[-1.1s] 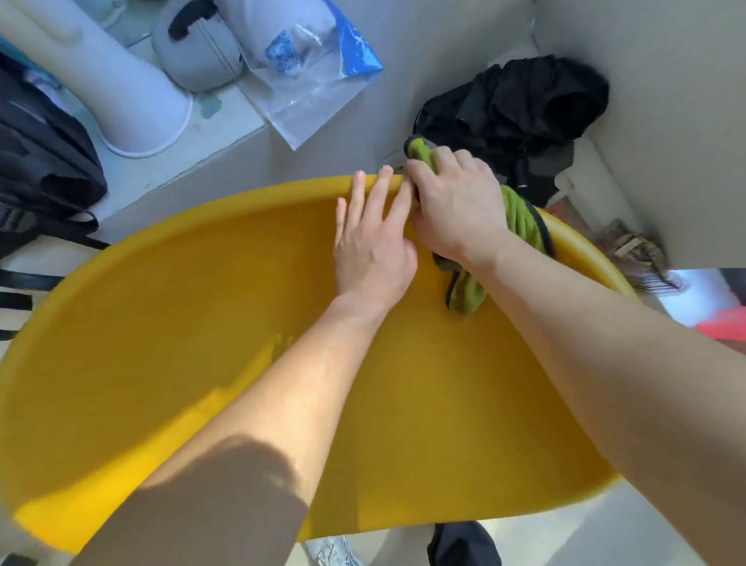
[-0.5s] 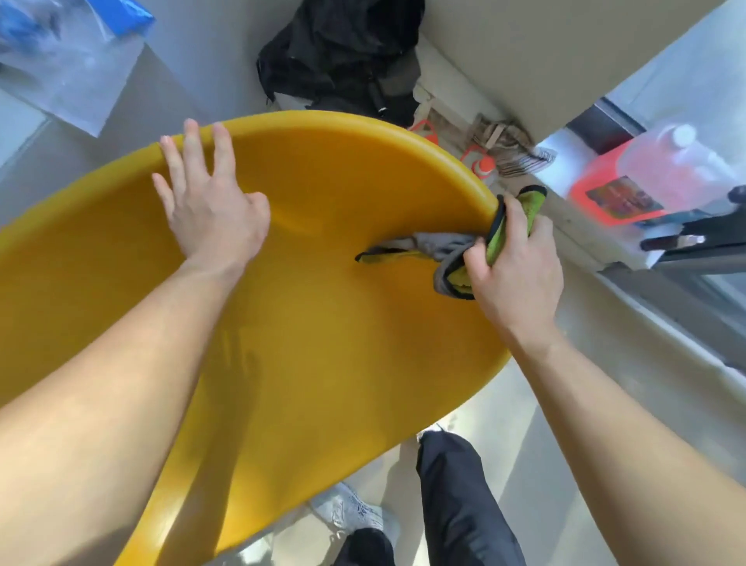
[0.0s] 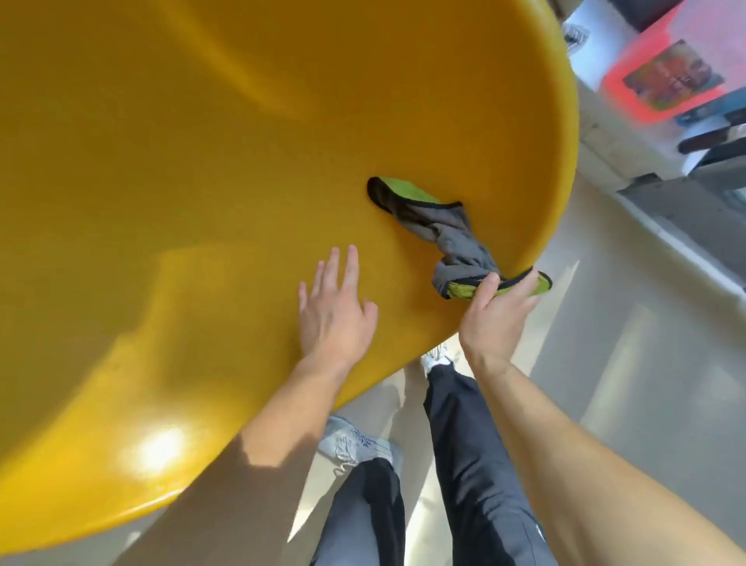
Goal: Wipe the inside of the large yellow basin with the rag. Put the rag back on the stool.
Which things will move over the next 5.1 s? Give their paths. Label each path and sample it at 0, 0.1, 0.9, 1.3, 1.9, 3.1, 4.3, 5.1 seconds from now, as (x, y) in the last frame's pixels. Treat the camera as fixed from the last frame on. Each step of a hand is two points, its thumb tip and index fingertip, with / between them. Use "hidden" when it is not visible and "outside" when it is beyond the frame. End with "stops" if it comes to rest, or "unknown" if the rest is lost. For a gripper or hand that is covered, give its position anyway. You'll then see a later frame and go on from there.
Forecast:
green and grey rag: (457, 239) (442, 251) (295, 331) (254, 369) (3, 403) (191, 137) outside (15, 464)
left hand: (364, 299)/(348, 243) (368, 336)/(354, 284) (241, 343)/(253, 345) (230, 370)/(224, 362) outside (229, 166)/(175, 151) outside outside
right hand: (500, 275)/(535, 267) (478, 294)/(513, 290) (317, 271)/(355, 284) (316, 349)/(292, 285) (48, 333)/(90, 324) (266, 94)/(221, 54) (99, 545)/(97, 525) (57, 366)/(72, 347)

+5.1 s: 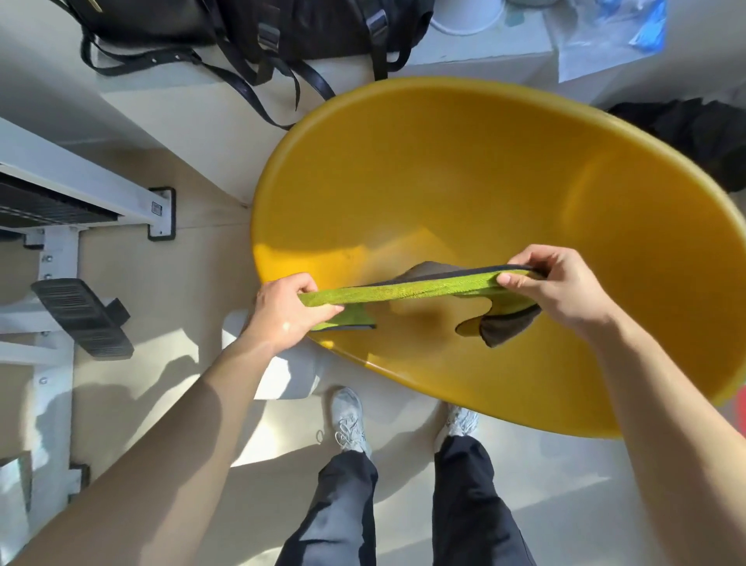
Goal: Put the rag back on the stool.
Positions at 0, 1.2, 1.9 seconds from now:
green and grey rag: (425, 287) (126, 427) outside
left hand: (340, 303)/(308, 304) (70, 448)/(60, 428) outside
right hand: (496, 279)/(506, 278) (168, 399)/(171, 427) outside

